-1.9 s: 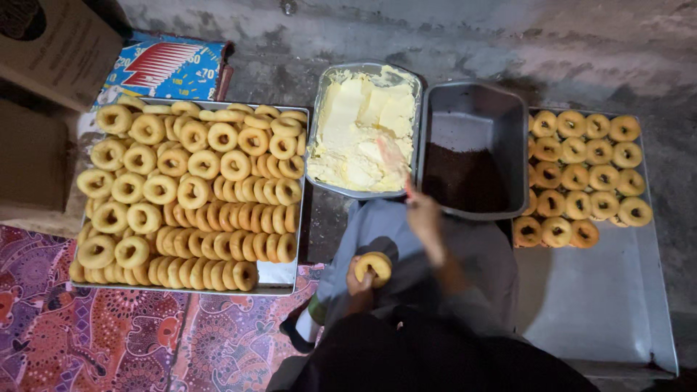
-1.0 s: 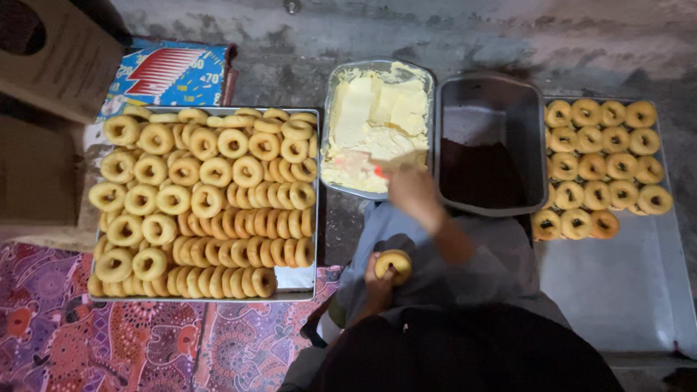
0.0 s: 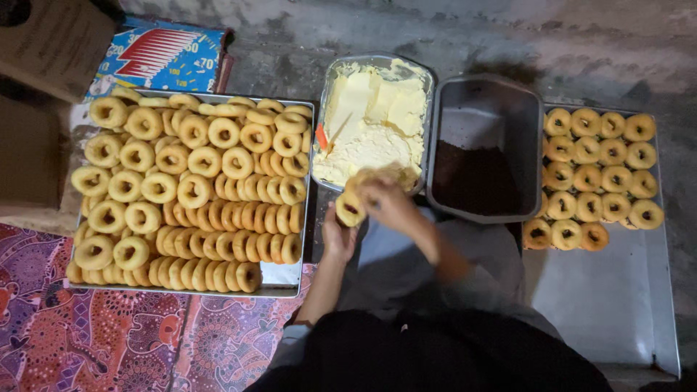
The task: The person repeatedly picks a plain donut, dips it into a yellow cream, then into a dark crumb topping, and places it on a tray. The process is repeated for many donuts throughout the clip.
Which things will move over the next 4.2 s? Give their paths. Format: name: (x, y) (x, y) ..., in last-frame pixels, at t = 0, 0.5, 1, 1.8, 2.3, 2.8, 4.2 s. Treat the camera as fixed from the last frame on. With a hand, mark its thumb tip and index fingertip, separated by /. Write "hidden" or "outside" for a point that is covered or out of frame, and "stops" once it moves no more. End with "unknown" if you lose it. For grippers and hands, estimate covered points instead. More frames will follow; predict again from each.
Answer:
golden ring donut: (364, 185) (361, 176) (376, 155) (379, 161) (368, 202) (454, 181) (529, 204)
golden ring donut: (348, 209) (343, 206) (344, 203) (345, 210) (364, 219) (421, 219) (544, 217)
left hand: (330, 203)/(347, 195) (325, 201)/(339, 191) (324, 204)/(338, 194) (328, 215)/(341, 202) (350, 216)/(364, 205) (410, 217)/(419, 210) (476, 197)/(468, 184)
right hand: (361, 206)/(357, 189) (359, 191)/(355, 179) (373, 176)/(366, 166) (379, 179)/(372, 169) (390, 222)/(386, 209) (467, 197)/(469, 185) (566, 218)/(558, 214)

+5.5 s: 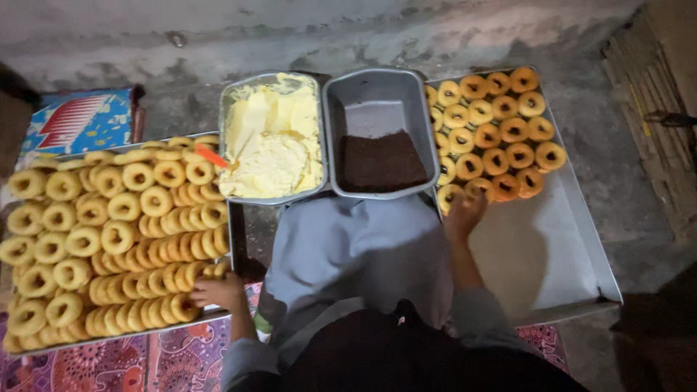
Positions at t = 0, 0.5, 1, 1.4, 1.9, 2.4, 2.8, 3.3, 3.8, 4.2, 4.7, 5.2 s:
golden ring donut: (219, 272) (290, 227) (278, 238) (266, 164) (261, 175) (259, 185) (277, 176) (300, 192) (396, 165) (368, 153) (432, 168) (566, 208)
golden ring donut: (207, 275) (281, 236) (282, 253) (262, 223) (263, 211) (268, 210) (269, 213) (307, 212) (366, 177) (360, 170) (427, 178) hidden
left hand: (224, 266)/(189, 278) (277, 241)/(265, 235) (248, 241)/(265, 227) (230, 223)/(247, 212) (233, 215)/(249, 202) (241, 214)/(254, 199) (242, 218)/(256, 202) (289, 203)/(302, 196) (362, 176)/(362, 170) (348, 169)/(357, 165) (384, 179)/(384, 168) (247, 250)/(241, 245)
right hand: (460, 192)/(471, 186) (293, 259)/(292, 244) (283, 249)/(278, 233) (260, 180)/(248, 174) (257, 189)/(247, 183) (258, 197)/(250, 189) (271, 192)/(264, 184) (312, 199)/(306, 191) (407, 165)/(403, 158) (370, 165)/(369, 155) (440, 175)/(440, 166) (571, 202)/(566, 203)

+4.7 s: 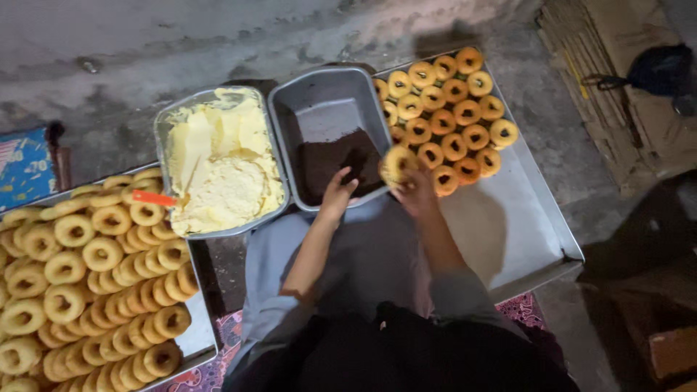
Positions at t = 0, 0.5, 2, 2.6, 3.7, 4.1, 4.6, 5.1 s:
golden ring donut: (399, 166) (529, 181) (499, 156) stops
golden ring donut: hidden hidden (174, 285) (188, 293) (195, 206) (189, 212) (191, 230) (187, 229)
golden ring donut: hidden hidden (168, 283) (217, 294) (221, 245) stops
left hand: (352, 183)/(350, 171) (221, 285)/(213, 280) (184, 275)/(147, 283) (207, 283)/(198, 285) (199, 253)/(211, 235) (198, 251)/(212, 237) (194, 253)/(213, 237) (208, 255)/(216, 239)
right hand: (408, 172)/(407, 162) (532, 175)/(528, 176) (392, 207)/(405, 199) (225, 300)/(216, 285) (224, 215)/(212, 209) (221, 221)/(208, 215) (225, 235)/(211, 234) (217, 233)/(208, 225)

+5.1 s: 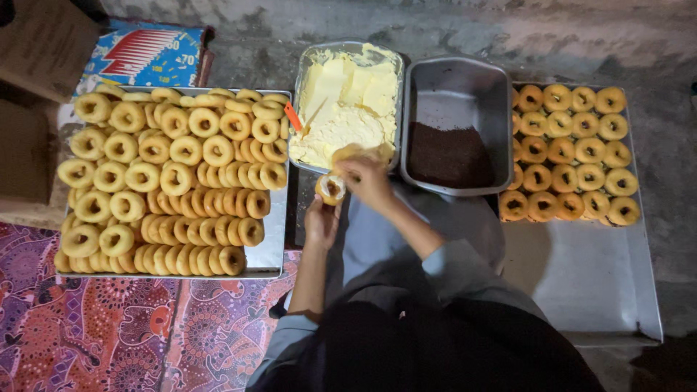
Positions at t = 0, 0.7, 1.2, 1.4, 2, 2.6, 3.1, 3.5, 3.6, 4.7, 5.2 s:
golden ring donut: (346, 160) (369, 183) (471, 167) (480, 168) (450, 158) (537, 251) (516, 235) stops
golden ring donut: (330, 188) (362, 198) (444, 157) (437, 168) (447, 168) hidden hidden hidden hidden hidden hidden
golden ring donut: (258, 205) (258, 205) (258, 205) (258, 205) (258, 205) (258, 205) (257, 209) (298, 208) (319, 210) (329, 178) (335, 171)
golden ring donut: hidden hidden hidden hidden hidden hidden (246, 209) (286, 211) (305, 213) (323, 198) (329, 193)
left hand: (318, 194)/(328, 184) (352, 193)/(362, 184) (444, 167)/(436, 164) (439, 165)/(436, 163) (434, 165)/(446, 162) (298, 191)/(302, 189) (265, 201)/(239, 205) (298, 205)/(278, 212) (309, 205)/(293, 211) (306, 187)/(324, 180) (310, 187)/(326, 179)
right hand: (346, 177)/(342, 167) (384, 190)/(380, 179) (480, 167)/(479, 163) (502, 169)/(493, 165) (473, 160)/(483, 150) (547, 250)/(545, 244) (523, 233)/(524, 237) (415, 228)/(416, 219) (383, 237)/(379, 225) (336, 192)/(330, 180) (334, 185)/(330, 172)

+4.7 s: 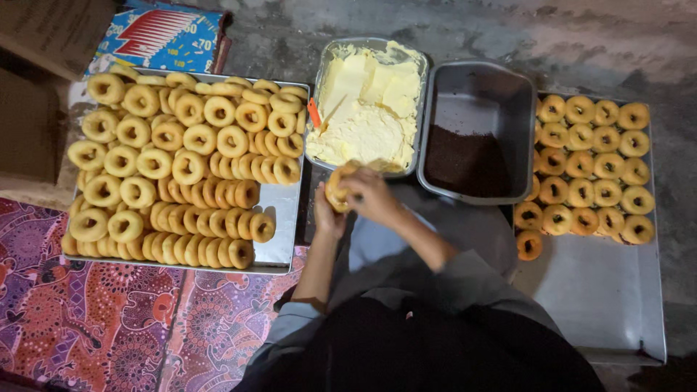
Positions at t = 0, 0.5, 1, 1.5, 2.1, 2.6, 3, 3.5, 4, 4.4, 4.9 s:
golden ring donut: (344, 179) (352, 172) (378, 147) (362, 167) (350, 181) (388, 182) (395, 187) (485, 176) (496, 167) (485, 168) (548, 297)
golden ring donut: (337, 197) (343, 193) (344, 182) (340, 184) (339, 192) (355, 188) (386, 197) (459, 171) (462, 169) (482, 178) hidden
left hand: (319, 185)/(338, 179) (324, 186)/(340, 178) (329, 187)/(337, 175) (329, 194)/(336, 181) (332, 197)/(339, 185) (346, 200)/(353, 190) (380, 197)/(389, 187) (453, 182)/(451, 177) (446, 168)/(457, 167) (464, 172)/(475, 170) (309, 198)/(296, 193)
right hand: (352, 194)/(347, 182) (351, 187)/(347, 174) (368, 162)/(368, 152) (359, 186)/(358, 174) (363, 191)/(360, 178) (386, 203)/(383, 195) (410, 202)/(409, 191) (497, 179)/(497, 172) (498, 179)/(504, 168) (511, 174)/(511, 167) (566, 294)/(563, 289)

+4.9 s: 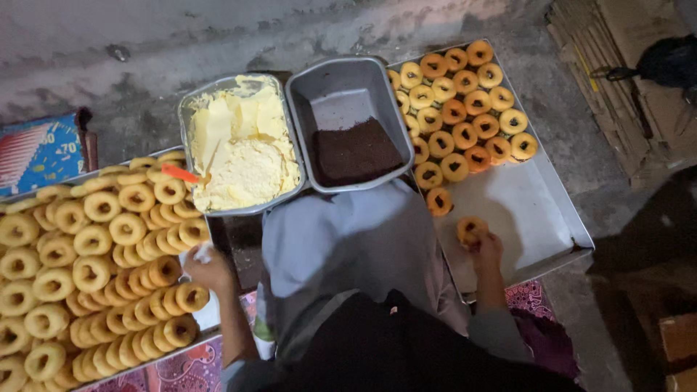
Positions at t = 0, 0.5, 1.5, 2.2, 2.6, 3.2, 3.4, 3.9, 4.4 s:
golden ring donut: (472, 231) (449, 220) stops
golden ring donut: hidden (199, 290) (230, 254) (272, 229) (236, 169) (236, 178) (223, 204) (238, 198) (252, 169)
golden ring donut: hidden (183, 293) (211, 259) (254, 234) (226, 246) (240, 223) (239, 227) (237, 224) (239, 219)
left hand: (213, 242)/(198, 242) (204, 280)/(158, 292) (216, 257)/(205, 250) (239, 240)/(242, 225) (210, 248)/(221, 242) (216, 230)/(232, 215) (219, 228)/(232, 214) (216, 229)/(230, 215) (222, 228)/(231, 213)
right hand: (478, 223)/(477, 219) (458, 212)/(488, 210) (260, 277)/(245, 263) (284, 226)/(279, 214) (244, 193)/(234, 180) (240, 195)/(228, 186) (239, 219)/(224, 210) (245, 224)/(231, 218) (252, 185)/(242, 176)

